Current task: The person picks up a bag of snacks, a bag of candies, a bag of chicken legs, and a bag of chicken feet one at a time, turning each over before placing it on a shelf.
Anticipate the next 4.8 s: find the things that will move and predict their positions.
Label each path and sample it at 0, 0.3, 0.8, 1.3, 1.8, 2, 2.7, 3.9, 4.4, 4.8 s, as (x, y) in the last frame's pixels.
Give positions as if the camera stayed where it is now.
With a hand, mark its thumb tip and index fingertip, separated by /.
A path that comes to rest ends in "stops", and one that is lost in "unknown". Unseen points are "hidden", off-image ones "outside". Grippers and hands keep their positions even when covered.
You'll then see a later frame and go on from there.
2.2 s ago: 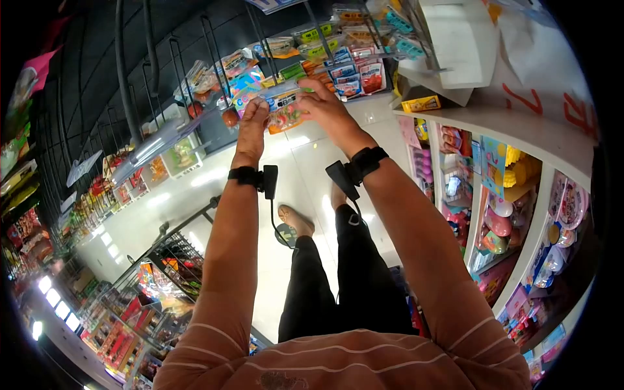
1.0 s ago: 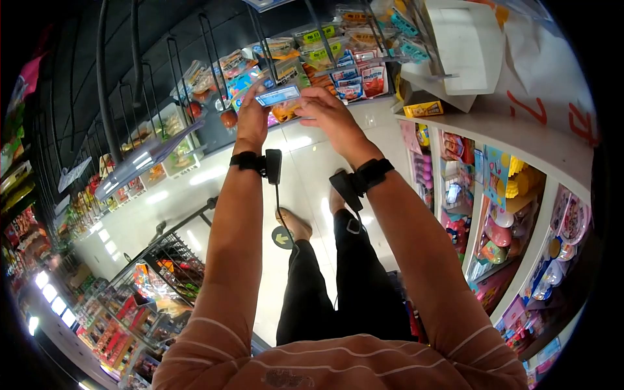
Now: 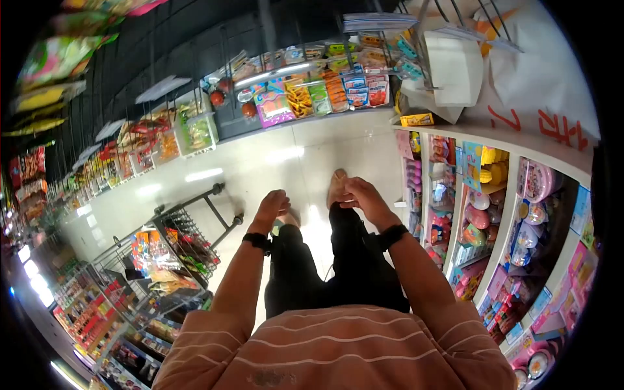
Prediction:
clear bag of colorful lollipops with orange bottom: hidden hidden (131, 269) (138, 260) (139, 255) (138, 255) (109, 274) (208, 222) (210, 212) (199, 216)
left hand: (284, 192)/(286, 192) (244, 207)/(251, 203) (148, 257)/(154, 256) (144, 264)/(148, 265) (147, 263)/(154, 264) (147, 264)/(151, 265) (112, 286)/(114, 284) (187, 205)/(203, 198) (199, 200)/(214, 194) (191, 201)/(208, 196)
right hand: (348, 183)/(345, 186) (297, 195)/(294, 196) (185, 237)/(189, 236) (168, 246)/(172, 245) (170, 246)/(175, 243) (167, 249)/(172, 246) (167, 249)/(172, 247) (238, 203)/(235, 194) (246, 200)/(243, 188) (228, 205)/(226, 192)

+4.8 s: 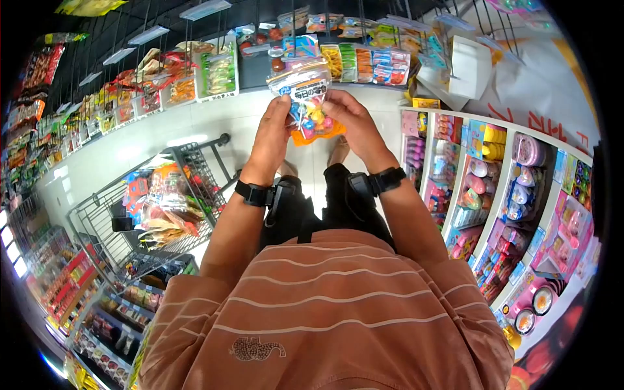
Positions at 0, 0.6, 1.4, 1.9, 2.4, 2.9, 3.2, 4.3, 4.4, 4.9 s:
clear bag of colorful lollipops with orange bottom: (308, 102) (260, 126) (310, 89) (325, 70) (321, 66) (315, 70) (314, 74) (325, 75) (328, 70) (336, 55)
left hand: (285, 96)/(299, 98) (260, 99)/(290, 90) (308, 77)/(334, 82) (319, 67)/(343, 75) (315, 63)/(338, 74) (306, 65)/(335, 76) (306, 67)/(334, 79) (315, 74)/(316, 77) (318, 68)/(318, 70) (328, 53)/(325, 53)
right hand: (328, 104)/(321, 96) (293, 143)/(277, 130) (358, 88)/(346, 90) (349, 69)/(344, 62) (333, 72)/(334, 73) (328, 76)/(325, 76) (329, 78)/(326, 77) (340, 62)/(339, 54) (339, 62)/(339, 54) (341, 59)/(343, 51)

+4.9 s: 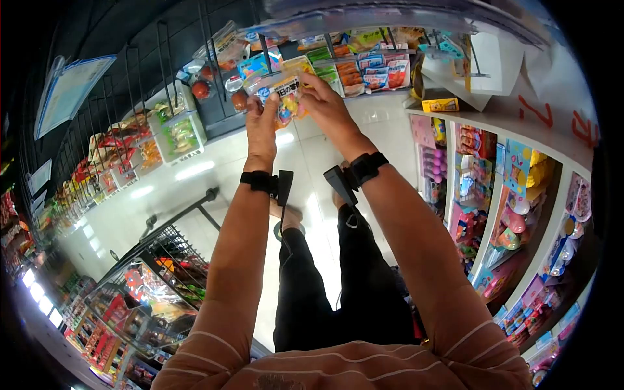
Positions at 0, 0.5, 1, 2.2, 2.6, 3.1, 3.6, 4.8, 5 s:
clear bag of small wrapped candies with orange bottom: hidden hidden hidden hidden (143, 302) (145, 291) (145, 288) (160, 339) (166, 330)
left hand: (273, 94)/(271, 92) (269, 86)/(266, 89) (270, 86)/(268, 86) (184, 261)/(195, 253) (157, 309)/(161, 304) (157, 301)/(153, 301) (154, 301)/(157, 301) (133, 332)/(147, 320) (155, 326)/(166, 314)
right hand: (298, 95)/(299, 77) (298, 91)/(298, 73) (299, 98)/(301, 84) (242, 255)/(243, 249) (189, 285)/(195, 280) (170, 295)/(177, 290) (176, 299)/(181, 292) (162, 333)/(168, 313) (170, 324)/(173, 308)

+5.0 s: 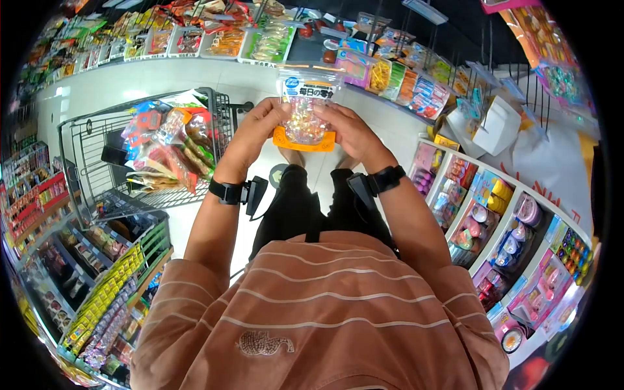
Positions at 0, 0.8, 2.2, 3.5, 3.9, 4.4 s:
clear bag of small wrapped candies with orange bottom: (307, 109) (344, 89) (362, 65) (366, 52) hidden hidden
left hand: (285, 105)/(291, 109) (338, 89)/(335, 88) (358, 67)/(356, 63) (357, 55)/(352, 49) (342, 74)/(335, 71) (229, 120)/(231, 119)
right hand: (320, 105)/(308, 107) (365, 92)/(358, 93) (387, 64)/(378, 61) (391, 55)/(381, 55) (386, 88)/(374, 89) (329, 127)/(324, 133)

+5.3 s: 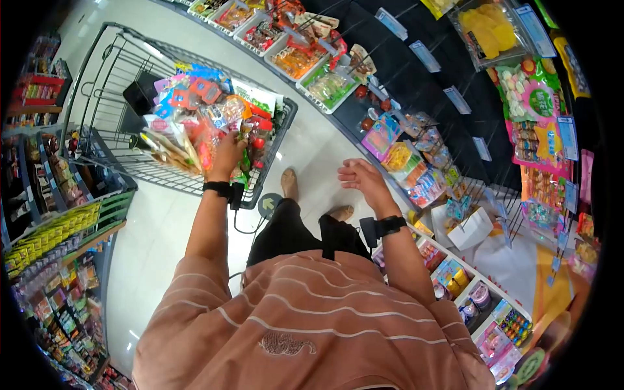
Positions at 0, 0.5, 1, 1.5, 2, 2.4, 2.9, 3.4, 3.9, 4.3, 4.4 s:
clear bag of pastel candies with orange bottom: (229, 112) (228, 112) (227, 111) (221, 109) (277, 126) (323, 146) (361, 156) (397, 165) (392, 163) stops
left hand: (245, 140)/(239, 133) (237, 124)/(232, 120) (211, 115)/(201, 119) (211, 109)/(212, 111) (257, 92)/(258, 92) (323, 101)/(326, 106) (363, 109)/(369, 124) (407, 148)/(410, 155) (403, 151)/(398, 153) stops
right hand: (353, 163)/(345, 164) (339, 165)/(332, 166) (348, 162)/(340, 164) (352, 158)/(343, 160) (337, 119)/(324, 115) (354, 150)/(344, 143) (393, 164)/(383, 157) (405, 179)/(390, 176) (418, 174)/(407, 169) stops

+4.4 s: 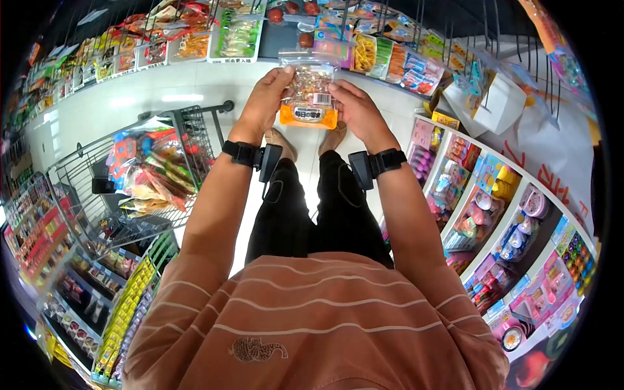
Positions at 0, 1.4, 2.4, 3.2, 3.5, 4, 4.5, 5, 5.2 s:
clear bag of pastel candies with orange bottom: (309, 92) (329, 63) (336, 45) hidden hidden hidden hidden hidden hidden
small clear chicken feet packet: hidden hidden hidden hidden hidden hidden hidden (255, 53) (255, 83)
left hand: (289, 70)/(296, 75) (328, 59)/(329, 54) (331, 45)/(333, 36) (288, 47)/(288, 45) outside outside (220, 26)/(219, 25) (239, 49)/(243, 47) (240, 78)/(248, 71)
right hand: (335, 85)/(326, 84) (366, 55)/(358, 52) (368, 37)/(353, 40) (367, 32)/(350, 33) (351, 74)/(335, 78) (329, 103)/(313, 108) (314, 97)/(299, 102) (293, 99)/(295, 92) (278, 96)/(286, 73)

